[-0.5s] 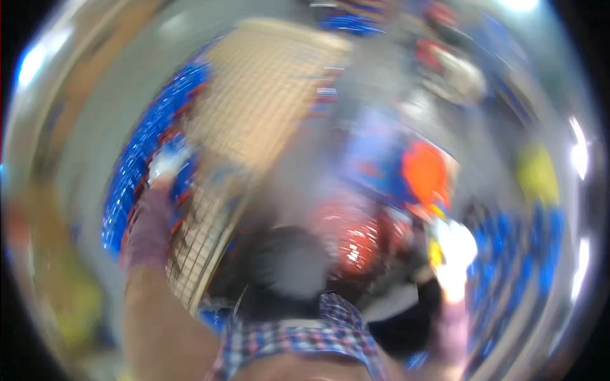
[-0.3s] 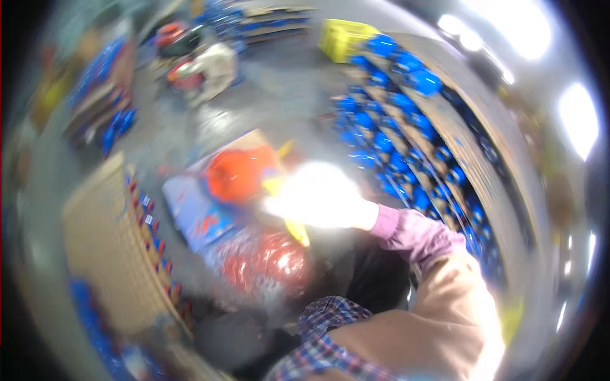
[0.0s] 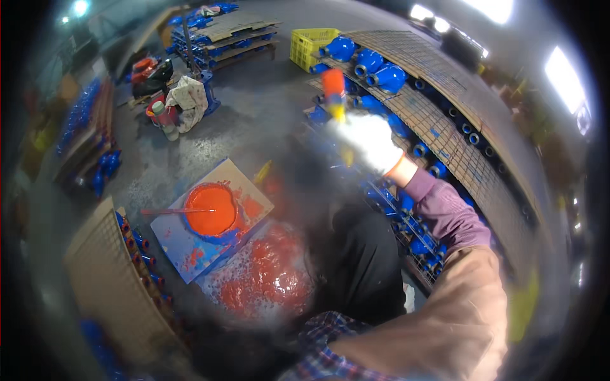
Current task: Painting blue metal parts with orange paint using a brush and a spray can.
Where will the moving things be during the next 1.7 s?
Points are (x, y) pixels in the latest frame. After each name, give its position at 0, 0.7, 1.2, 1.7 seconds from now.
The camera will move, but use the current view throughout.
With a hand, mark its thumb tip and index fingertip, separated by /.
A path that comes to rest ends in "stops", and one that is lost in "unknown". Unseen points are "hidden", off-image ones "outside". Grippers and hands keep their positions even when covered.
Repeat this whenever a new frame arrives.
yellow-handled paintbrush: (337, 110) (389, 74) (417, 149) (356, 232)
blue flared metal pipe fitting: (388, 78) (400, 79) (385, 261) (307, 310)
left hand: (144, 372)/(135, 379) (146, 374)/(130, 375) (258, 278)/(256, 252) (320, 311)/(267, 298)
right hand: (337, 135)/(337, 136) (387, 95)/(384, 91) (419, 195)/(428, 162) (331, 254)/(344, 237)

